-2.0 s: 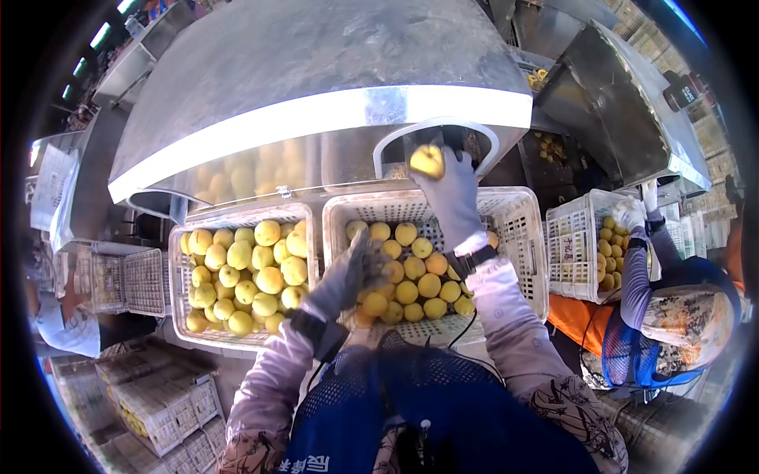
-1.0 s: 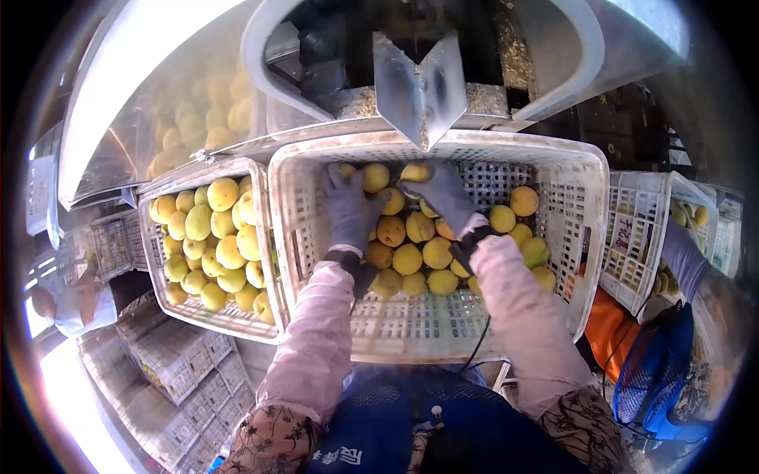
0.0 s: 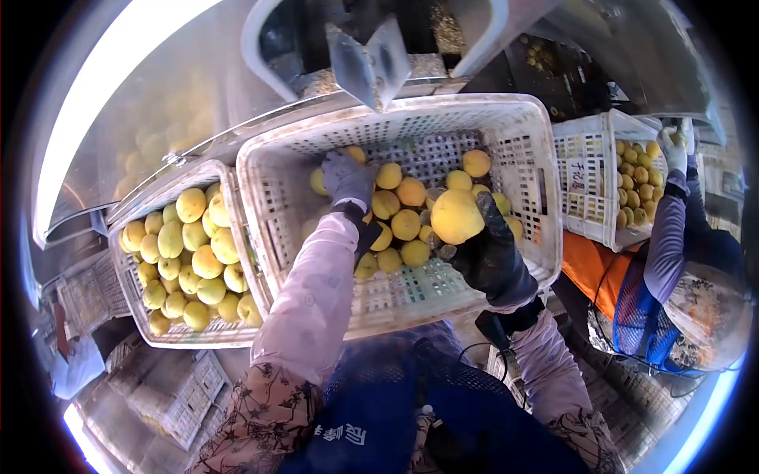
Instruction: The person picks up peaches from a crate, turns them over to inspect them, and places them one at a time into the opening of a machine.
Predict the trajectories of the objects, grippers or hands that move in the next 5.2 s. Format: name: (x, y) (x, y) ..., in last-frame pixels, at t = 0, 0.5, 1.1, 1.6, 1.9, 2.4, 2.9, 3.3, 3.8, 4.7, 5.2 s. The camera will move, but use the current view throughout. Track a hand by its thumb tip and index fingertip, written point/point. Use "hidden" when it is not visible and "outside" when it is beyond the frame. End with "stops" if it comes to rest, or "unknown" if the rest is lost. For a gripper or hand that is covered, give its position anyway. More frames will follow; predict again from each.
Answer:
yellow peach: (457, 217) (492, 288) (402, 288) (367, 58) (356, 12) hidden hidden hidden hidden hidden hidden
yellow peach: (353, 156) (367, 168) (301, 243) (238, 284) (245, 278) (307, 206) (376, 91) (379, 11) hidden hidden hidden
yellow peach: (320, 181) (346, 198) (298, 309) (254, 337) (259, 333) (292, 266) (296, 283) (275, 312) (274, 225) (366, 12) hidden
orange-yellow peach: hidden hidden hidden hidden hidden hidden hidden hidden hidden (406, 203) (418, 188)
left hand: (376, 163)/(345, 154) (367, 170)/(370, 167) (232, 293)/(274, 222) (188, 323)/(248, 271) (198, 302)/(254, 259) (296, 288)/(277, 198) (321, 311)/(300, 196) (286, 306)/(275, 249) (258, 253)/(208, 213) (288, 235)/(312, 213) (419, 204)/(421, 166)
right hand: (492, 192)/(445, 197) (491, 284)/(484, 233) (414, 293)/(412, 239) (328, 79)/(401, 26) (320, 21)/outside (294, 289)/(289, 174) (347, 135)/(390, 61) (323, 16)/outside (286, 279)/(297, 185) (377, 52)/(411, 17) (455, 180)/(471, 143)

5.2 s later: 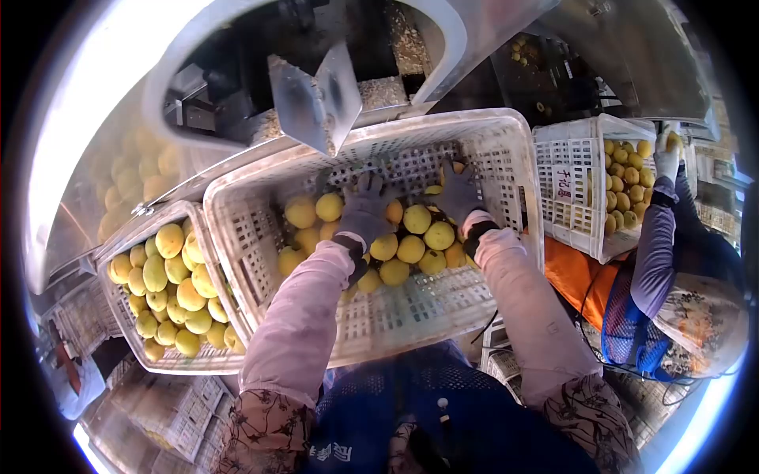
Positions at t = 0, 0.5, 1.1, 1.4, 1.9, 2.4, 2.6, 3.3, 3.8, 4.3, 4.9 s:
orange-yellow peach: (453, 172) (373, 199) (302, 285) (299, 140) hidden hidden hidden hidden hidden hidden hidden
orange-yellow peach: (391, 211) (340, 202) (189, 350) (168, 327) (203, 332) (246, 366) (258, 373) (280, 157) (280, 44) hidden hidden
yellow peach: hidden (341, 229) (261, 333) (242, 315) (269, 335) (276, 367) (279, 377) (249, 263) (259, 299) (280, 261) (312, 240)
left hand: (394, 225)/(395, 185) (352, 219)/(350, 189) (187, 308)/(234, 264) (193, 299)/(211, 260) (234, 321)/(235, 276) (291, 339)/(230, 285) (250, 358)/(285, 301) (252, 241)/(252, 168) (257, 297)/(248, 245) (237, 260)/(284, 245) (295, 275)/(275, 195)
right hand: (432, 197)/(448, 157) (385, 188)/(379, 192) (303, 323)/(299, 224) (271, 185)/(325, 96) (239, 85)/(332, 9) (293, 345)/(282, 248) (304, 347)/(283, 262) (306, 194)/(327, 89) (298, 82)/(337, 29) (294, 295)/(314, 202) (314, 285)/(330, 171)

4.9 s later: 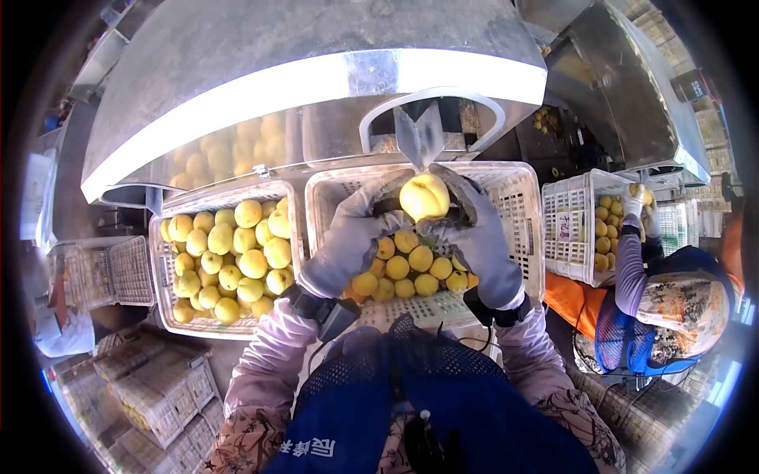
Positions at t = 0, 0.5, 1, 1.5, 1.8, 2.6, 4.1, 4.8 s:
yellow peach: (425, 198) (419, 128) hidden hidden hidden hidden hidden hidden
yellow peach: (435, 204) (435, 204) (435, 204) (444, 208) (445, 212) (417, 113) hidden hidden
orange-yellow peach: (403, 208) (403, 208) (406, 206) (415, 209) (410, 207) (323, 255) hidden hidden
yellow peach: hidden hidden hidden (404, 241) (403, 248) (321, 296) (347, 277) (407, 213)
left hand: (409, 216)/(407, 173) (377, 212)/(378, 196) (414, 221)/(401, 190) (421, 215)/(416, 197) (419, 210)/(415, 191) (331, 255)/(329, 234) (351, 253)/(358, 230) (396, 219)/(398, 181)
right hand: (423, 219)/(439, 167) (402, 135)/(429, 115) (450, 215)/(462, 197) (453, 202)/(439, 209) (450, 220)/(451, 189) (402, 116)/(427, 92) (424, 127)/(447, 104) (409, 233)/(415, 191)

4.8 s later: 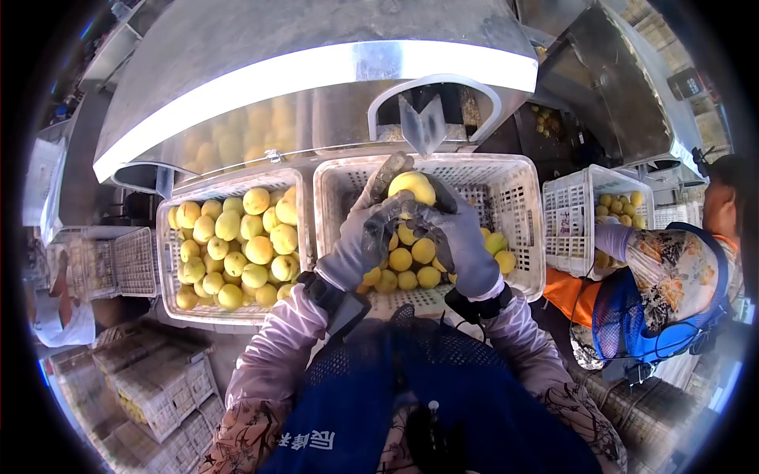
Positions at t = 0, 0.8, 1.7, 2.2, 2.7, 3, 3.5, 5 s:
yellow peach: hidden hidden hidden (481, 256) (473, 244) (463, 259) (444, 248) (421, 100)
yellow peach: (464, 248) (464, 248) (478, 238) (472, 240) (455, 225) (434, 229) hidden (348, 244)
greenish-yellow peach: hidden hidden (456, 207) (455, 194) (422, 210) hidden hidden (303, 244)
orange-yellow peach: hidden hidden hidden hidden (414, 237) hidden hidden (308, 289)
left hand: (401, 195)/(403, 161) (400, 211)/(388, 186) (452, 233)/(454, 213) (455, 210)/(457, 183) (419, 210)/(424, 204) unknown
right hand: (414, 208)/(419, 174) (440, 149)/(460, 134) (465, 217)/(472, 217) (461, 249)/(472, 234) (462, 232)/(462, 232) (461, 225)/(455, 224) (452, 245)/(437, 217) (405, 110)/(431, 96)

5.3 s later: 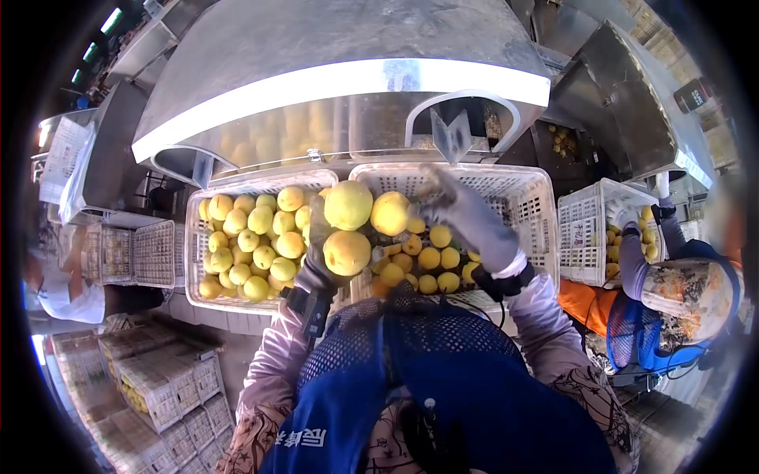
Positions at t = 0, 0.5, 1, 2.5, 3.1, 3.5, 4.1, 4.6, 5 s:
yellow peach: (390, 213) (431, 206) (442, 181) hidden hidden hidden hidden hidden hidden
greenish-yellow peach: (347, 205) (385, 190) (393, 181) (412, 204) (430, 213) (455, 141) hidden hidden hidden
orange-yellow peach: (346, 252) (373, 241) (382, 227) (385, 246) (396, 242) (390, 228) (381, 224) (426, 212) (461, 152)
left hand: (375, 244)/(355, 201) (397, 237)/(373, 178) (406, 226)/(376, 163) (398, 216)/(412, 200) (414, 193)/(430, 195) (395, 214)/(405, 177) (393, 211)/(397, 197) (422, 200)/(433, 188) (426, 190)/(429, 169)
right hand: (420, 203)/(427, 156) (438, 218)/(436, 189) (450, 199)/(457, 158) (432, 213)/(429, 183) (445, 228)/(441, 170) (440, 152)/(463, 125) (455, 132)/(474, 111) (427, 224)/(434, 177) (446, 163)/(479, 138)

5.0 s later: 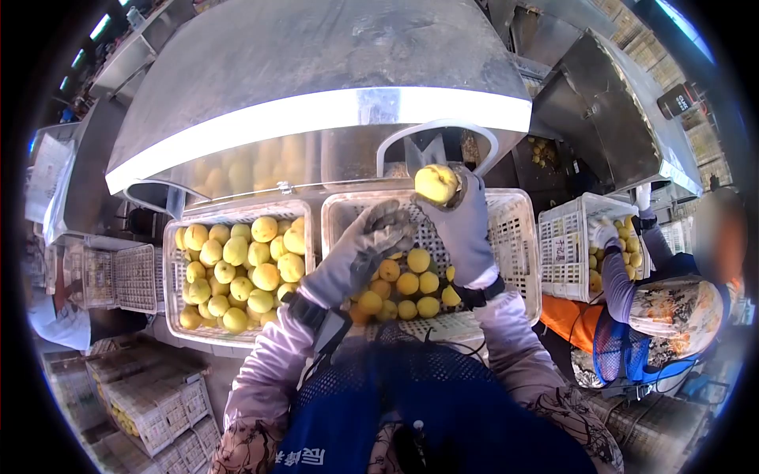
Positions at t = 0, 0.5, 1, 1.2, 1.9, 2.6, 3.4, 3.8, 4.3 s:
yellow peach: (455, 271) (455, 271) (452, 269) (457, 246) (453, 229) (434, 172) hidden hidden hidden
yellow peach: hidden (389, 241) (397, 242) (396, 241) (393, 231) (361, 222) (353, 222) (371, 227) (369, 207)
orange-yellow peach: hidden (422, 261) (422, 261) (406, 257) (403, 254) (381, 245) (379, 245) (392, 248) (409, 221)
left hand: (398, 229)/(401, 204) (400, 261)/(383, 233) (435, 270)/(421, 245) (418, 263)/(398, 238) (380, 221)/(405, 221) (338, 212)/(374, 211) (373, 238)/(371, 212) (360, 239)/(365, 208) (367, 224)/(363, 199)
right hand: (420, 196)/(454, 167) (424, 151)/(450, 133) (446, 271)/(457, 262) (461, 236)/(451, 246) (449, 248)/(451, 210) (421, 188)/(445, 157) (387, 261)/(399, 201) (392, 252)/(393, 215) (407, 249)/(422, 192)

